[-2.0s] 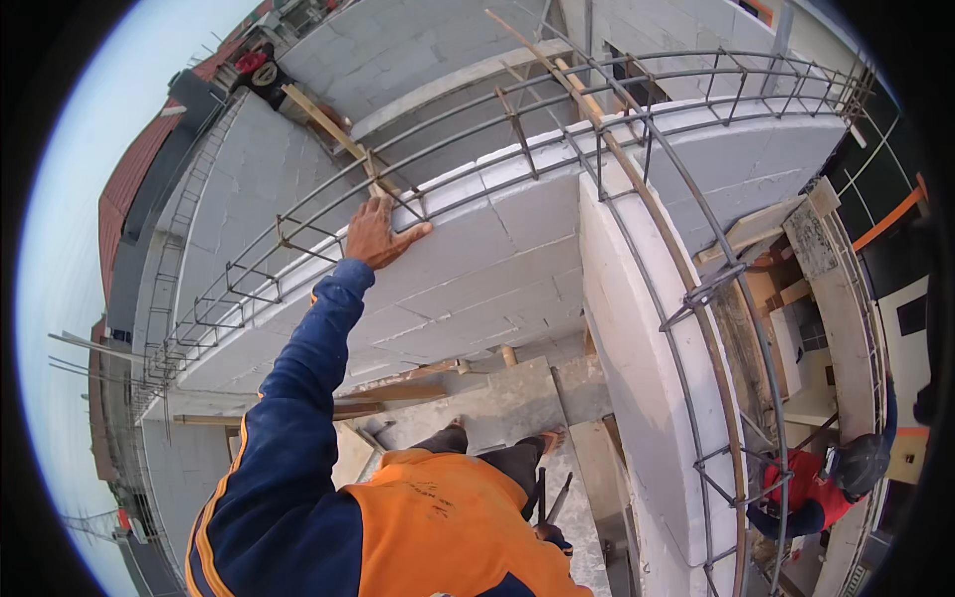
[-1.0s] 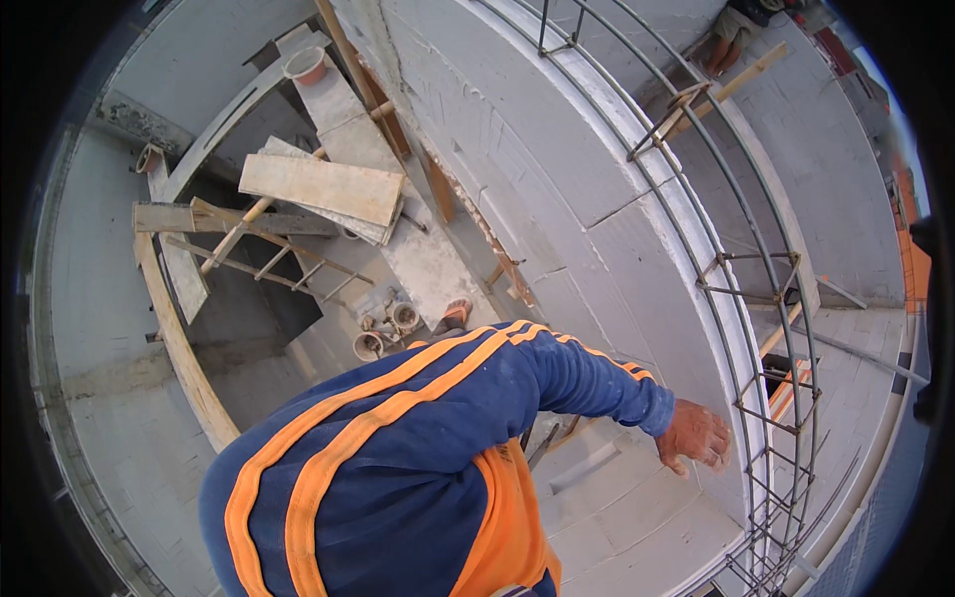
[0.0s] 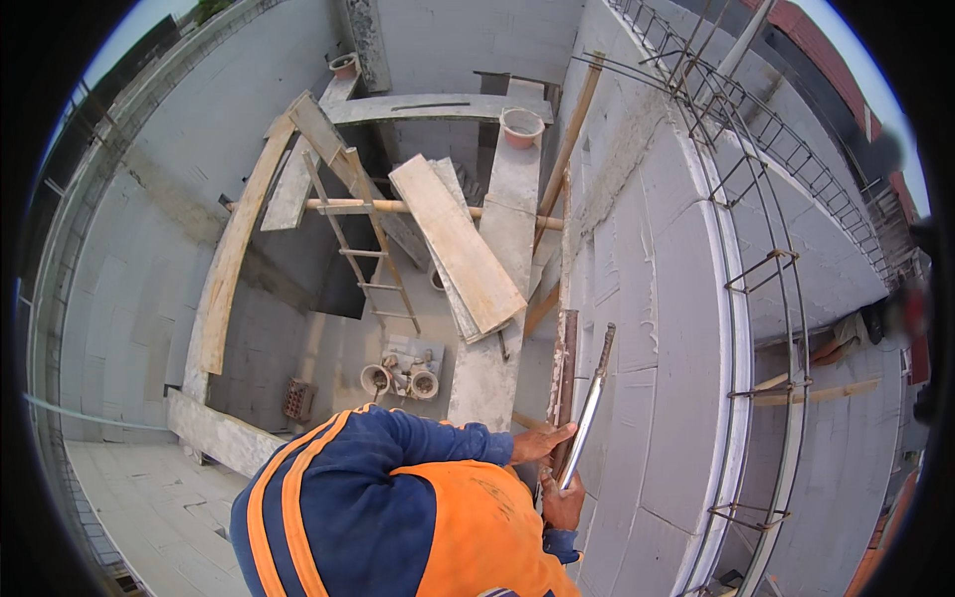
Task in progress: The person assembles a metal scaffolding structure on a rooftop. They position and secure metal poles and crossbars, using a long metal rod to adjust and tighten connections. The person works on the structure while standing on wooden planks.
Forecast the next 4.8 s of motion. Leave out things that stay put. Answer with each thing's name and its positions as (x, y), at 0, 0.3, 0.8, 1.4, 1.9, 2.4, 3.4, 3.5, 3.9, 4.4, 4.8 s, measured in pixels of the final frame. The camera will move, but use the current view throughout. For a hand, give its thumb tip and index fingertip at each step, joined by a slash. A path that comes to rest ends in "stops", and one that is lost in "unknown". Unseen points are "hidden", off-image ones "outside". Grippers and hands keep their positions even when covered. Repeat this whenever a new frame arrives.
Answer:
shiny chrome-handled rebar bender: (586, 415) (583, 370) (626, 337) (677, 321) (673, 240) (671, 224) (656, 189) (652, 168) (631, 110) (604, 100) (589, 88)
rusty brown hooked metal bar: (563, 400) (555, 352) (540, 324) (506, 181) (540, 174) (482, 204) (515, 221) (530, 211) (540, 138) (506, 109) (486, 97)
left hand: (572, 422)/(572, 454) (566, 387)/(564, 416) (542, 310)/(554, 333) (492, 165)/(523, 186) (540, 185)/(537, 211) (490, 209)/(483, 234) (531, 240)/(523, 266) (550, 233)/(540, 254) (588, 171)/(571, 175) (538, 120)/(532, 125) (515, 99)/(509, 108)
right hand: (546, 475)/(553, 469) (545, 443)/(555, 433) (581, 414)/(593, 401) (636, 369)/(634, 370) (644, 283)/(645, 276) (648, 251)/(647, 253) (640, 205)/(628, 215) (636, 172)/(620, 187) (621, 101)/(604, 115) (588, 87)/(573, 100) (563, 76)/(548, 87)

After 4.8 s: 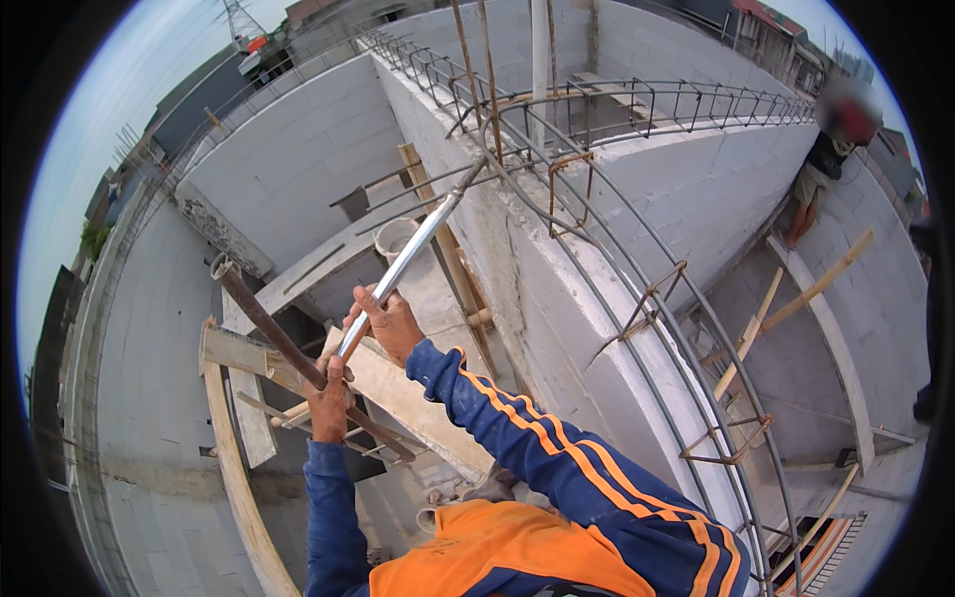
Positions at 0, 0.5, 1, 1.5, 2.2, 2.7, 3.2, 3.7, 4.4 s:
shiny chrome-handled rebar bender: (400, 261) (398, 247) (375, 221) (362, 201) (366, 193) (381, 192) (372, 188) (375, 170) (372, 170)
rusty brown hooked metal bar: (310, 373) (306, 356) (265, 315) (255, 280) (249, 282) (258, 250) (247, 218) (425, 141) outside
left hand: (335, 358)/(343, 352) (318, 334)/(327, 329) (273, 291)/(285, 285) (255, 245)/(267, 247) (243, 245)/(261, 247) (297, 243)/(292, 239) (292, 236)/(270, 254) (289, 223)/(250, 227) (309, 213)/(267, 232)
right hand: (358, 289)/(359, 302) (343, 284)/(348, 287) (308, 249)/(314, 263) (298, 213)/(303, 219) (295, 212)/(300, 220) (303, 221)/(302, 233) (277, 297)/(295, 287) (407, 264)/(424, 245) (833, 567)/(842, 546)

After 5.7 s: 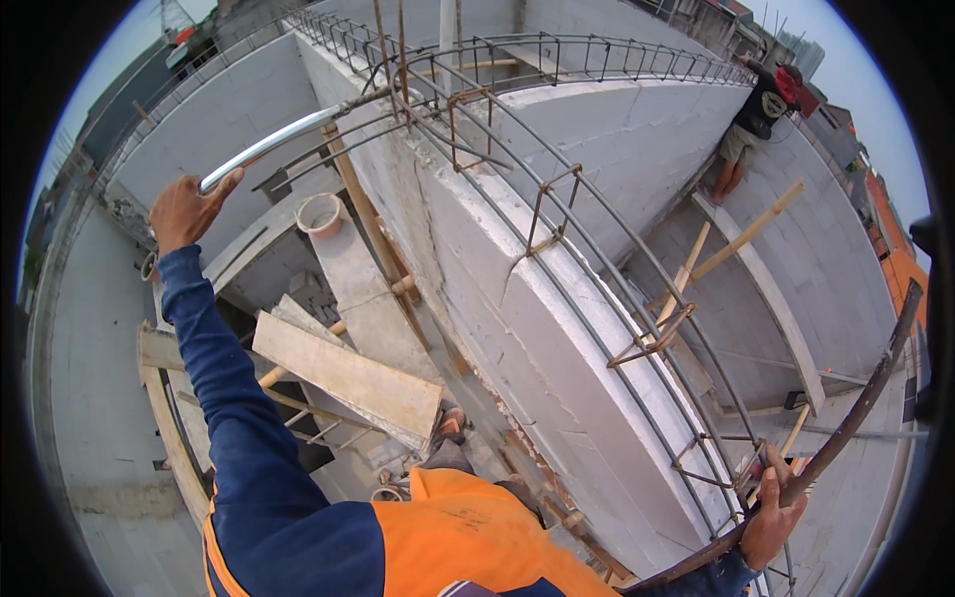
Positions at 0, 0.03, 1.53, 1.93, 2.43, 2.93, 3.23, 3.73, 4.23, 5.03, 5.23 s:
shiny chrome-handled rebar bender: (284, 136) (284, 135) (282, 139) (283, 138) (283, 143) (290, 148) (288, 146) (296, 151) (282, 159) (284, 167) (273, 176)
rusty brown hooked metal bar: (798, 485) (799, 484) (789, 500) (775, 510) (776, 498) (785, 483) (784, 489) (797, 469) (769, 512) (820, 463) (826, 433)
left hand: (241, 177)/(196, 207) (241, 179)/(196, 207) (210, 210)/(191, 206) (212, 212)/(193, 209) (216, 216)/(196, 211) (225, 226)/(207, 220) (221, 218)/(204, 215) (236, 234)/(213, 232) (214, 247)/(236, 218) (150, 303)/(168, 300) (153, 291)/(170, 301)
right hand: (773, 469)/(771, 455) (772, 470)/(772, 455) (752, 490)/(766, 477) (756, 484)/(772, 481) (746, 486)/(761, 473) (756, 475)/(764, 455) (756, 477)/(761, 456) (755, 473)/(760, 450) (763, 484)/(770, 469) (773, 499)/(782, 481) (769, 496)/(781, 466)

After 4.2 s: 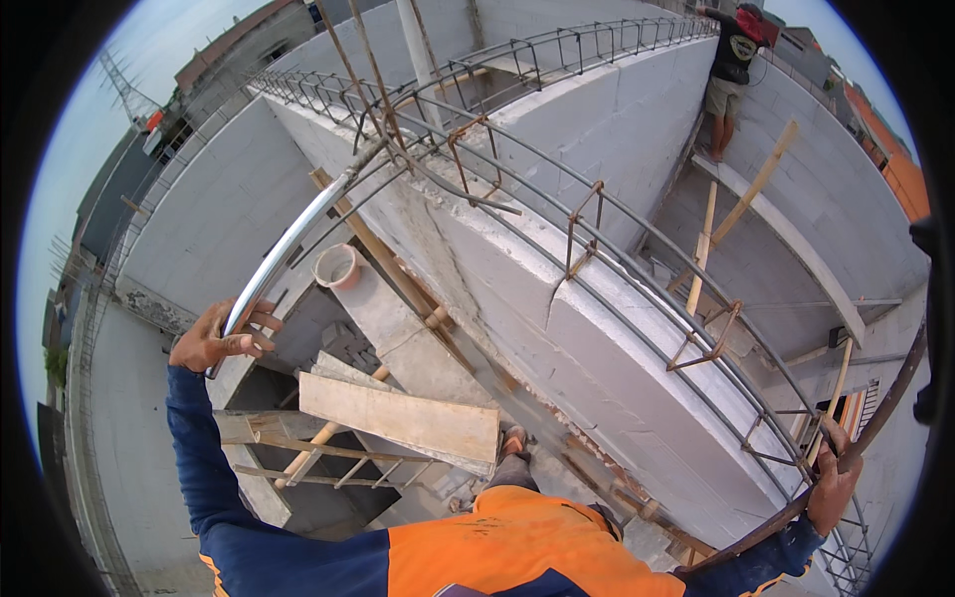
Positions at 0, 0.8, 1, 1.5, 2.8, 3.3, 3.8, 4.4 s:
shiny chrome-handled rebar bender: (291, 236) (296, 243) (287, 256) (301, 270) (362, 319) (389, 314) (369, 322) (336, 264)
rusty brown hooked metal bar: (836, 470) (875, 413) (876, 384) (864, 387) (865, 399) (867, 410) (862, 402) (861, 423)
left hand: (246, 341)/(259, 304) (195, 409)/(212, 401) (195, 398)/(215, 403) (208, 400)/(231, 410) (316, 437)/(335, 444) (351, 441)/(368, 445) (345, 435)/(366, 437) (275, 441)/(299, 443)
right hand: (827, 445)/(831, 428) (838, 458)/(843, 438) (834, 457)/(840, 425) (828, 452)/(833, 422) (838, 445)/(846, 417) (836, 454)/(848, 423) (838, 443)/(849, 416) (826, 461)/(835, 437)

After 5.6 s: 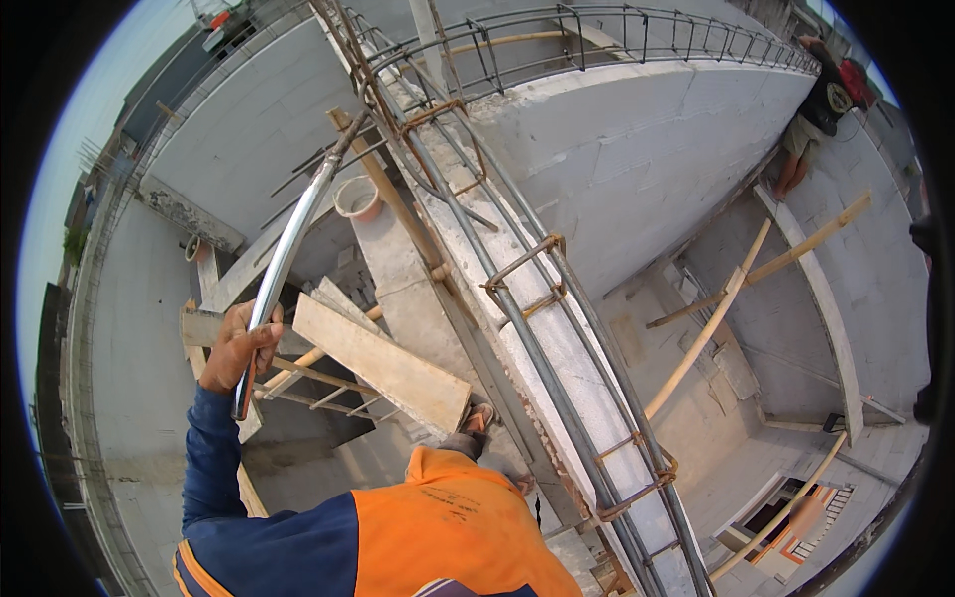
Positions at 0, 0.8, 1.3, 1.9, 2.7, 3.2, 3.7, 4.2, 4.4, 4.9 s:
shiny chrome-handled rebar bender: (288, 246) (268, 256) (291, 268) (404, 410) (409, 320) (404, 331) stops
rusty brown hooked metal bar: hidden (842, 559) (852, 561) hidden hidden hidden hidden outside (577, 416) (234, 417)
left hand: (279, 327)/(275, 326) (268, 298)/(264, 312) (289, 315)/(286, 323) (423, 419)/(420, 431) (434, 334)/(420, 340) (480, 410)/(461, 403) (476, 432)/(468, 420) (529, 532)/(547, 496) (478, 502)/(509, 489) (340, 440)/(350, 419)
right hand: outside outside/(759, 584) (746, 575)/(788, 554) (691, 542)/(747, 532) (526, 469)/(550, 462) (535, 475)/(558, 465) (643, 514)/(677, 504) outside (466, 522)/(450, 505) (277, 484)/(255, 453)

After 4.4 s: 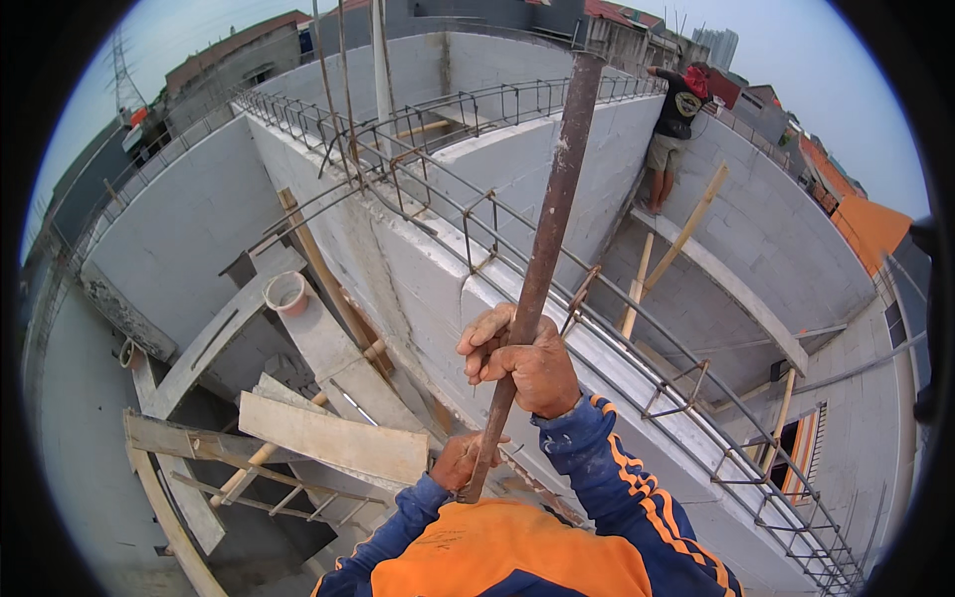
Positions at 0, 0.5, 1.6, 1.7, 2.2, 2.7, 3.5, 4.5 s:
rusty brown hooked metal bar: (533, 298) (247, 390) (216, 326) (219, 315) (218, 265) (216, 255) (253, 265) (260, 282)
left hand: (483, 442)/(503, 441) (347, 415)/(349, 405) (141, 358)/(173, 360) (121, 372)/(146, 372) (106, 349)/(116, 339) (84, 384)/(106, 332) (188, 388)/(203, 368) (234, 411)/(206, 429)
right hand: (490, 369)/(476, 343) (302, 430)/(282, 396) (284, 258)/(276, 265) (289, 245)/(280, 253) (288, 198)/(278, 205) (293, 187)/(281, 192) (300, 194)/(293, 201) (298, 205)/(293, 212)

